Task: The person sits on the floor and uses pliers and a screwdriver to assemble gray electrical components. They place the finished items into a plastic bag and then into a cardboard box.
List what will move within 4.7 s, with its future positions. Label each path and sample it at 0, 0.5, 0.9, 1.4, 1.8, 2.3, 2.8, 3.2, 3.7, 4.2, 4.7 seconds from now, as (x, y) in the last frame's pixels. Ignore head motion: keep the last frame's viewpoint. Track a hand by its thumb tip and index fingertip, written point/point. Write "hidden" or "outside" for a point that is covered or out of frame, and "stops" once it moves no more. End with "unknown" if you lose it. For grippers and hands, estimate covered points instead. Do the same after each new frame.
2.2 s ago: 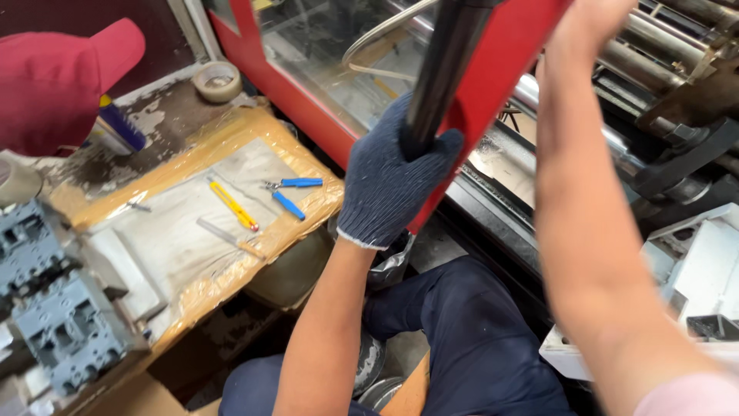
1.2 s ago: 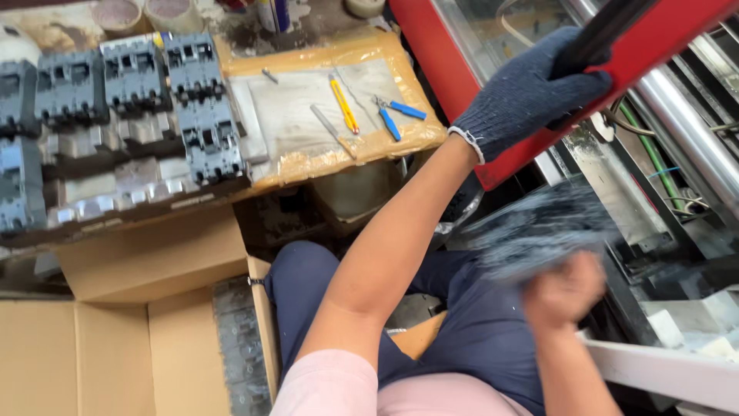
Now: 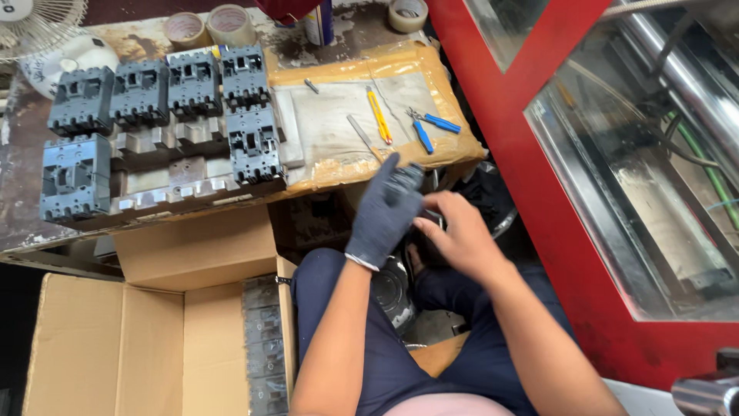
gray plastic breaker housing: (404, 185) (374, 149) (385, 161) (397, 164) (405, 160) (422, 198) (425, 165) (382, 162) (390, 160) (392, 162) (408, 160)
blue-handled cutting pliers: (427, 126) (431, 115) (432, 201) (422, 200) (432, 203) (426, 143) (470, 142) (422, 203) (425, 208) (429, 209) (430, 212)
left hand: (419, 198)/(400, 152) (331, 131)/(372, 115) (345, 135)/(384, 121) (375, 150)/(399, 129) (401, 163)/(408, 136) (406, 163)/(428, 152) (427, 189)/(408, 120) (350, 147)/(381, 120) (379, 161)/(394, 127) (387, 164)/(399, 130) (420, 182)/(412, 133)
right hand: (424, 215)/(429, 200) (434, 123)/(443, 107) (425, 210)/(430, 186) (419, 217)/(436, 186) (424, 211)/(438, 191) (434, 149)/(436, 131) (465, 152)/(462, 149) (416, 216)/(430, 185) (420, 222)/(432, 192) (424, 220)/(436, 190) (424, 220)/(426, 196)

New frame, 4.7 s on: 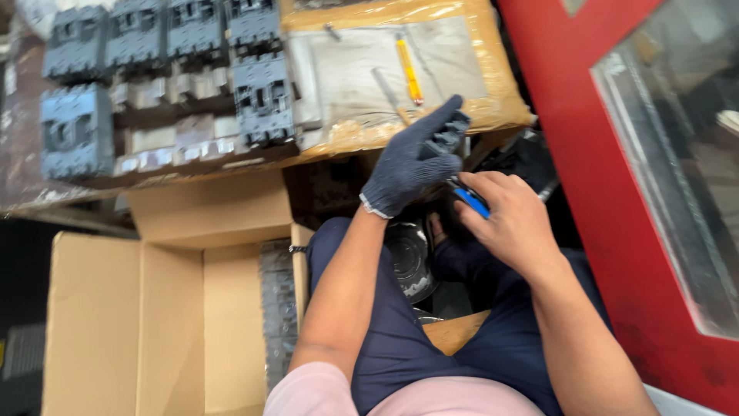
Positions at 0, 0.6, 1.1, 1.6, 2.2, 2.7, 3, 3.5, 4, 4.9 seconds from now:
gray plastic breaker housing: (448, 136) (399, 121) (348, 111) (347, 95) (392, 85) (389, 87) (388, 86) (385, 89) (455, 169) (388, 88)
blue-handled cutting pliers: (468, 196) (517, 192) (436, 65) (446, 71) (452, 69) stops
flat metal file with tan handle: (390, 96) (390, 96) (390, 96) (402, 115) (415, 135) (405, 122) (400, 114) (408, 148) (534, 136) (494, 150)
left hand: (462, 167)/(456, 100) (386, 113)/(393, 76) (338, 106)/(325, 71) (350, 93)/(330, 56) (398, 94)/(400, 71) (399, 96)/(401, 75) (399, 96)/(401, 76) (394, 95)/(396, 71) (438, 172)/(434, 148) (396, 89)/(392, 64)
right hand: (460, 207)/(465, 178) (523, 177)/(518, 180) (426, 72)/(443, 52) (438, 90)/(436, 70) (422, 157)/(414, 169) (411, 150)/(403, 163) (401, 138)/(394, 150) (409, 166)/(406, 179) (505, 157)/(492, 162) (489, 153)/(478, 162)

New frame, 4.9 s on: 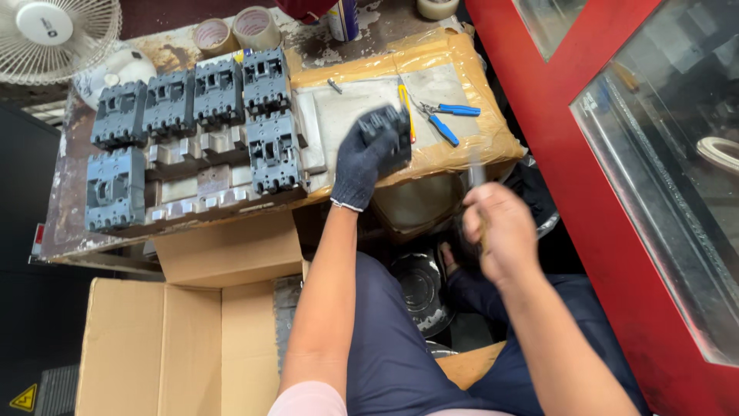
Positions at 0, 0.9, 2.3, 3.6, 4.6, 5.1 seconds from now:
gray plastic breaker housing: (387, 134) (389, 134) (394, 196) (483, 283) (473, 267) (473, 268)
flat metal file with tan handle: (477, 191) (396, 153) (445, 188) stops
yellow utility knife: (405, 107) (405, 107) (405, 107) (532, 241) (496, 311) (489, 311)
left hand: (393, 136)/(390, 113) (397, 143)/(392, 117) (359, 189)/(370, 169) (452, 234)/(489, 238) (459, 245)/(481, 245) (460, 245)/(482, 245)
right hand: (484, 189)/(474, 198) (400, 170)/(396, 185) (460, 194)/(455, 198) (503, 252)/(502, 239) (499, 318)/(501, 316) (491, 318)/(493, 316)

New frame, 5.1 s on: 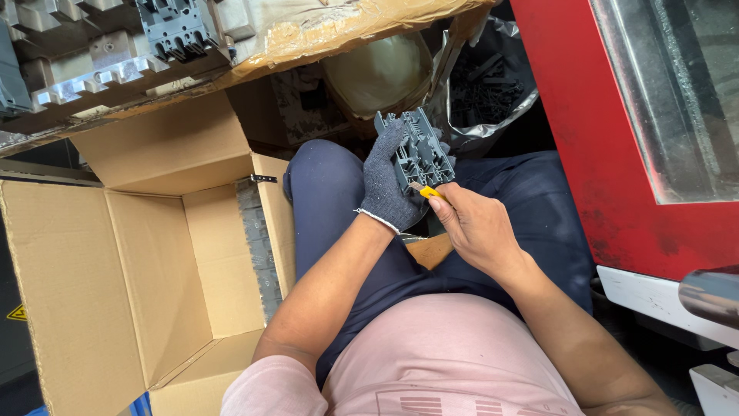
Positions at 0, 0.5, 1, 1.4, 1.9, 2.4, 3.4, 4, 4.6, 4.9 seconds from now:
gray plastic breaker housing: (416, 150) (404, 143) (399, 134) (398, 135) (396, 135) (387, 142) (388, 143) (388, 143) (386, 142) (393, 144)
yellow utility knife: (430, 193) (427, 198) (430, 203) (425, 204) (420, 201) (450, 178) (451, 169) (449, 170) (454, 175) (470, 182)
left hand: (399, 124)/(426, 124) (386, 126)/(408, 111) (382, 133)/(404, 97) (382, 135)/(400, 97) (380, 136)/(398, 98) (358, 128)/(389, 107) (361, 128)/(388, 112) (364, 129)/(383, 110) (357, 130)/(384, 109) (364, 139)/(392, 97)
right hand: (432, 200)/(436, 199) (421, 216)/(421, 210) (423, 214)/(425, 202) (420, 218)/(424, 207) (418, 218)/(424, 206) (446, 192)/(450, 177) (449, 183)/(451, 168) (448, 185)/(450, 171) (451, 190)/(450, 177) (462, 200)/(453, 182)

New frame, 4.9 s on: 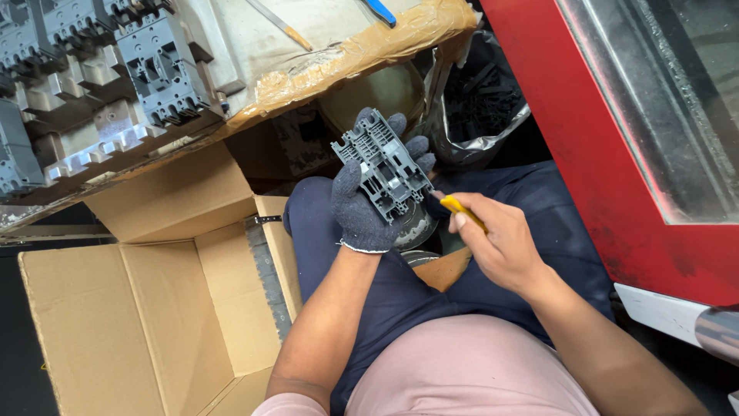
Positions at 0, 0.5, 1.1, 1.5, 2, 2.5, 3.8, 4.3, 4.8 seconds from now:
gray plastic breaker housing: (382, 165) (399, 169) (395, 173) (401, 172) (449, 213) (395, 174) (385, 169) (383, 170) (377, 169)
yellow utility knife: (457, 208) (424, 194) (418, 203) (463, 179) (497, 157) (423, 221) (431, 224) (436, 206) (453, 187)
left hand: (352, 165)/(377, 117) (379, 180)/(385, 123) (370, 173)/(385, 122) (357, 170)/(395, 116) (434, 201)/(463, 180) (366, 160)/(401, 129) (358, 160)/(385, 131) (357, 162)/(379, 127) (357, 163)/(383, 136)
right hand: (456, 215)/(446, 197) (427, 209)/(448, 219) (423, 219)/(443, 221) (444, 195)/(451, 181) (476, 187)/(477, 154) (425, 229)/(434, 230) (436, 228)/(431, 218) (441, 215)/(430, 193) (446, 200)/(434, 184)

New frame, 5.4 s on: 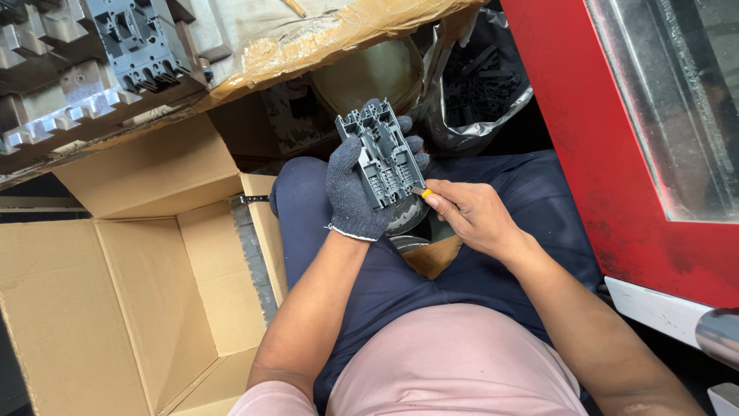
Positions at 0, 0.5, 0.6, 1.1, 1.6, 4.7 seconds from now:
yellow utility knife: (426, 193) (425, 196) (421, 198) (426, 194) (410, 229) (437, 180)
right hand: (429, 197)/(422, 181) (426, 201)/(421, 200) (420, 210)/(416, 212) (426, 199)/(418, 191) (415, 225)/(407, 222) (436, 188)/(431, 173)

